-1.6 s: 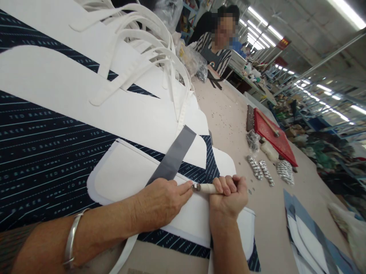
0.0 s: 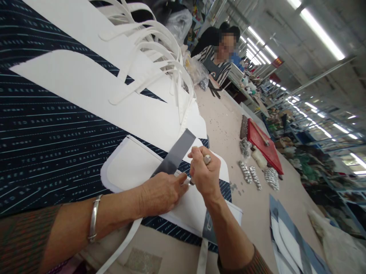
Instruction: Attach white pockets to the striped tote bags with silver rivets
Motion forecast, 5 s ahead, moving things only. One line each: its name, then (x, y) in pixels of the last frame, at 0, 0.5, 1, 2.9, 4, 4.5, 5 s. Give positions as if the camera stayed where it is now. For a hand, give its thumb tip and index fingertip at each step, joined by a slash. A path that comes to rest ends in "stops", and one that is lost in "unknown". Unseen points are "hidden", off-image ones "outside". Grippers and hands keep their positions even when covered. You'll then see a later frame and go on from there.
navy striped bag panel with white trim and handle: (172, 194) (170, 191) (174, 192) (313, 264) stops
navy striped bag panel with white trim and handle: (112, 126) (112, 126) (112, 126) (112, 126) (112, 126) (140, 136) (149, 176)
white-handled metal tool: (200, 167) (185, 164) (229, 188) outside hidden hidden hidden
small silver rivet: hidden hidden hidden (222, 236) (200, 210) (198, 227) (196, 244)
left hand: (177, 194)/(184, 190) (177, 195)/(182, 190) (183, 194)/(183, 194) (241, 247)/(229, 210) (203, 177)/(205, 172) (152, 93)/(142, 88) (174, 123)/(159, 122)
right hand: (194, 148)/(189, 160) (178, 146)/(184, 162) (243, 167)/(231, 176) outside/(284, 272) (196, 210)/(196, 212) unknown

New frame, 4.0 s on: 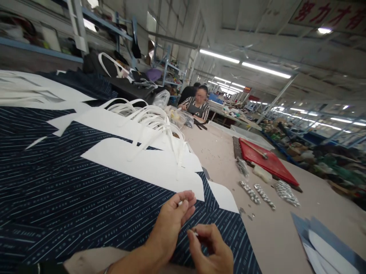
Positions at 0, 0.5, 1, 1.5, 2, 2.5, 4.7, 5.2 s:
navy striped bag panel with white trim and handle: (140, 181) (143, 179) (153, 212) outside outside outside hidden hidden
small silver rivet: (195, 233) (197, 252) outside outside outside outside hidden (201, 230)
left hand: (191, 201)/(194, 196) (148, 147)/(142, 145) (163, 164)/(154, 166) (185, 236)/(187, 227) (189, 254)/(186, 238) outside unknown

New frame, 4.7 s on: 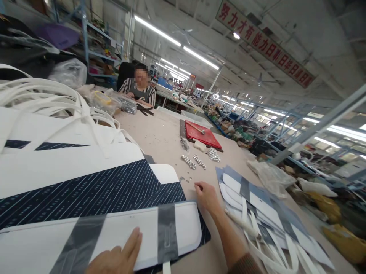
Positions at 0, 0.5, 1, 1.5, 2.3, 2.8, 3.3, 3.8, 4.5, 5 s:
navy striped bag panel with white trim and handle: hidden hidden (102, 249) (97, 253) (96, 254) (108, 249) (109, 250) (110, 250) (102, 252) (101, 253)
white-handled metal tool: (243, 224) (243, 224) (243, 224) (243, 224) (243, 224) (243, 224) (237, 219) (211, 196) (164, 208) (166, 208)
small metal washer: hidden (184, 180) (170, 183) (128, 214) (128, 216) (132, 216) stops
right hand: (197, 186)/(194, 186) (186, 182)/(186, 184) (168, 182)/(170, 191) (131, 218)/(128, 219) (132, 219)/(128, 220) (154, 209)/(151, 201) (227, 215)/(230, 216) (212, 189)/(210, 186) (167, 185)/(168, 200) (167, 185)/(167, 196)

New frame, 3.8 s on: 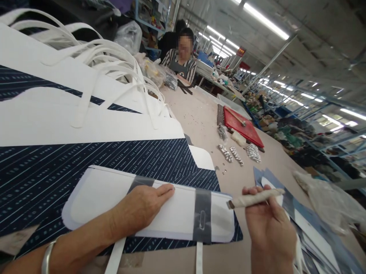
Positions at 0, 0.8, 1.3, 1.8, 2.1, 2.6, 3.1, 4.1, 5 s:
navy striped bag panel with white trim and handle: (157, 209) (149, 204) (145, 203) (143, 203) (145, 203) (148, 202) (145, 199) (145, 207) (177, 205)
white-handled metal tool: (256, 199) (199, 190) (200, 190) (199, 190) (198, 190) (201, 187) (189, 188) (173, 176) (223, 252)
left hand: (154, 199)/(173, 192) (161, 201)/(174, 193) (160, 202)/(173, 193) (160, 203)/(172, 193) (160, 204)/(173, 193) (160, 203)/(172, 194) (161, 201)/(170, 195) (159, 203)/(164, 200) unknown
right hand: (272, 195)/(268, 191) (211, 171)/(209, 186) (210, 171)/(209, 182) (209, 171)/(209, 183) (208, 170)/(207, 180) (209, 169)/(206, 181) (175, 175)/(180, 190) (161, 162)/(172, 177) (227, 265)/(217, 228)

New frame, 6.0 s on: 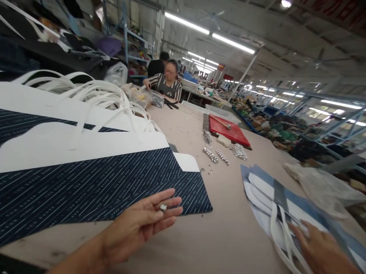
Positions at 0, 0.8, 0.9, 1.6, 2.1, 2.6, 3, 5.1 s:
navy striped bag panel with white trim and handle: (83, 160) (83, 160) (83, 160) (83, 160) (83, 160) (83, 160) (83, 160) (100, 174)
white-handled metal tool: (300, 230) (251, 219) stops
small silver rivet: (164, 207) (147, 209) (144, 210) (137, 211) (140, 207) (141, 197) (146, 200) (182, 196)
left hand: (164, 213)/(174, 193) (150, 210)/(159, 191) (149, 210)/(158, 190) (143, 210)/(154, 190) (145, 206)/(154, 190) (147, 198)/(157, 192) (150, 199)/(158, 189) (128, 148)/(124, 146)
right hand: (293, 235)/(278, 224) (162, 213)/(150, 205) (155, 215)/(141, 207) (147, 213)/(134, 210) (148, 206)/(141, 208) (153, 197)/(145, 196) (156, 202)/(148, 200) (183, 198)/(182, 191)

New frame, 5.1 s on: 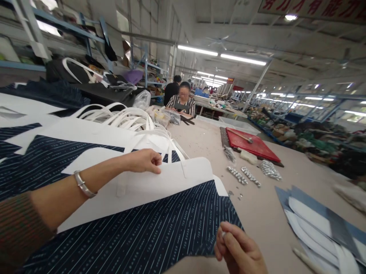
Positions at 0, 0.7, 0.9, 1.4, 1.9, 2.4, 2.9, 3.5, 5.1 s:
navy striped bag panel with white trim and handle: (137, 204) outside outside outside outside outside outside outside (178, 231)
small silver rivet: (224, 235) outside outside outside outside outside outside outside hidden
left hand: (159, 174)/(155, 171) (188, 247)/(185, 240) (188, 254)/(185, 248) (191, 251)/(190, 250) (195, 249)/(190, 251) (195, 242)/(189, 252) (195, 243)/(190, 250) (194, 245)/(188, 251) (197, 213)/(191, 216)
right hand: (227, 240)/(222, 228) outside outside outside outside outside outside outside (255, 254)/(256, 257)

